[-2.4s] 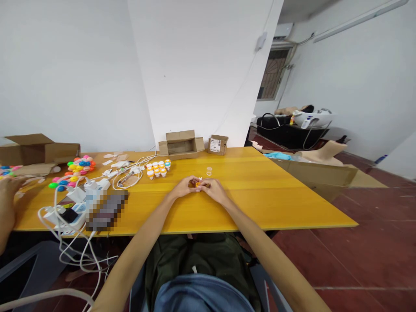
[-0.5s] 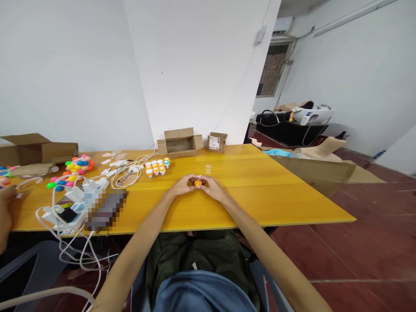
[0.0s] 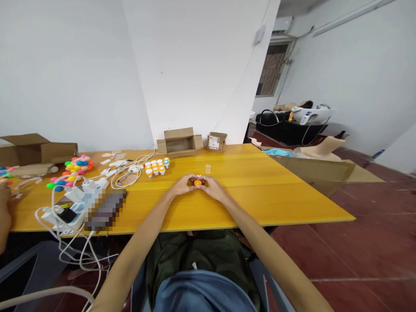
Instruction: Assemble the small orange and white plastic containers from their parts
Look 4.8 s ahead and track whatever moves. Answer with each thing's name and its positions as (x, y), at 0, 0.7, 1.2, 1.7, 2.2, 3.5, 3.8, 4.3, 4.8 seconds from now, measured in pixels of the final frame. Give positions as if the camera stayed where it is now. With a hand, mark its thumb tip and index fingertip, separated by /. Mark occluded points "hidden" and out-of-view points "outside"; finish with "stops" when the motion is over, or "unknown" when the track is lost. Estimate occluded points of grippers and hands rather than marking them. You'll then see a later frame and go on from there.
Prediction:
right hand: (195, 187)/(193, 183) (195, 186)/(194, 183) (195, 187)/(194, 184) (194, 187)/(194, 183) (195, 187)/(194, 183) (196, 185)/(194, 182) (199, 178)/(198, 181) (202, 175)/(204, 183) (200, 176)/(202, 183)

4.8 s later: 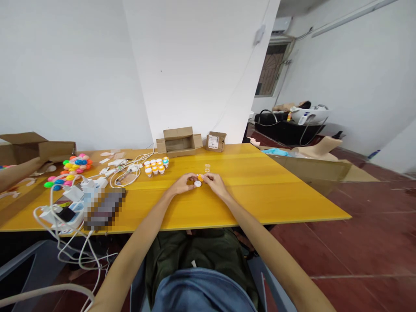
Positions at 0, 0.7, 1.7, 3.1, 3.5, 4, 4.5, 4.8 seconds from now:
right hand: (200, 176)/(202, 182) (198, 178)/(198, 183) (198, 179)/(198, 183) (196, 184)/(194, 185) stops

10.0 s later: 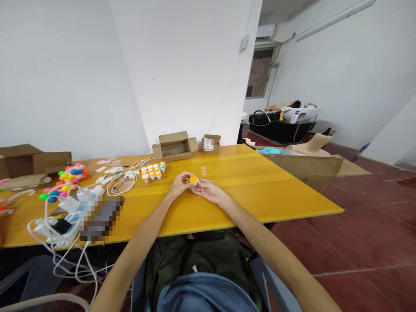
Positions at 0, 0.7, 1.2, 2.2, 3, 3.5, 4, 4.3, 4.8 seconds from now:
left hand: (197, 184)/(194, 178) (197, 184)/(193, 178) (196, 184)/(193, 179) (197, 183)/(196, 179) (195, 186)/(197, 181) (194, 185)/(196, 180) (194, 184)/(196, 179) (195, 185)/(197, 180) (168, 198)/(165, 186)

